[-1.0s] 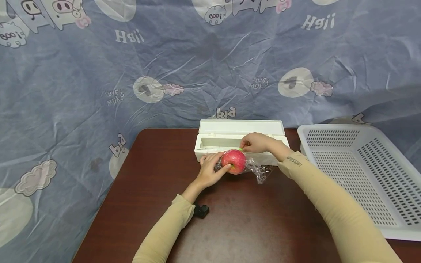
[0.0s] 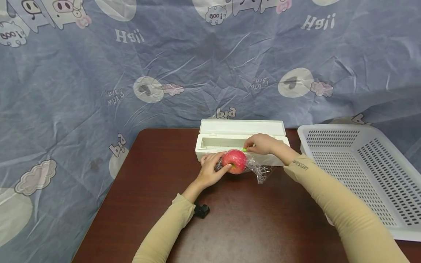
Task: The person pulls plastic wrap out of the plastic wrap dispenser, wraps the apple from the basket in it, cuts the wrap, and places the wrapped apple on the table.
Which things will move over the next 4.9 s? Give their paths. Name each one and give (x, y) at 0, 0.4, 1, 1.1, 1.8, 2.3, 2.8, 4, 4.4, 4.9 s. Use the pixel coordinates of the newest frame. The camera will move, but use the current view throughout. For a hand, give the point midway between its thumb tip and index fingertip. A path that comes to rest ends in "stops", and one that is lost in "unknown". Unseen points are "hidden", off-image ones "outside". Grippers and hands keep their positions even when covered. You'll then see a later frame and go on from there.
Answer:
green slide cutter on dispenser: (245, 150) (248, 151) (254, 150) (255, 150) (259, 150) (268, 151) (274, 152) (284, 152) (289, 153) (289, 154)
right hand: (251, 151) (254, 151) (260, 151) (261, 150) (265, 151) (274, 151) (280, 152) (291, 153) (296, 154) (282, 151)

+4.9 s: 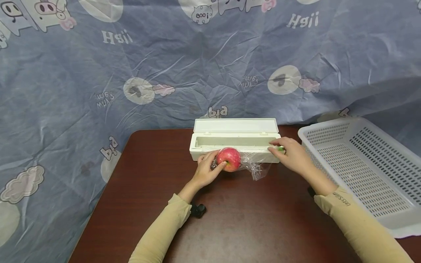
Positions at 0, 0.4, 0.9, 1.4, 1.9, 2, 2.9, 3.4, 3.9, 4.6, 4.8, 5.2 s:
red apple: (229, 160) (229, 160) (229, 167) (231, 176) (233, 184) stops
clear plastic wrap sheet: (250, 164) (248, 164) (246, 169) (247, 175) (250, 183) (250, 183) (251, 191) (252, 189) (252, 187) (251, 187) (251, 186) (249, 184)
left hand: (229, 157) (229, 158) (229, 164) (231, 172) (232, 181) (232, 182) (229, 183) (225, 180) (229, 187) (233, 184) stops
right hand: (274, 147) (248, 162) (243, 167) (246, 175) (249, 181) (249, 183) (250, 185) (255, 180) (255, 186) (261, 191) (261, 189) (259, 183)

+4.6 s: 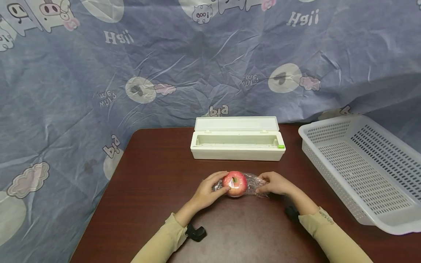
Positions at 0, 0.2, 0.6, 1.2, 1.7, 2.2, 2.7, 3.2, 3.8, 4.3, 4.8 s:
clear plastic wrap sheet: (252, 184) (251, 184) (250, 181) (245, 180) (234, 183) (227, 182) (220, 185) (220, 185) (222, 184) (232, 183) (235, 181)
left hand: (234, 181) (233, 182) (233, 182) (232, 182) (233, 181) (234, 181) (231, 184) (217, 184) (223, 176) (231, 170) (233, 170)
right hand: (261, 188) (261, 186) (260, 180) (252, 180) (245, 181) (238, 180) stops

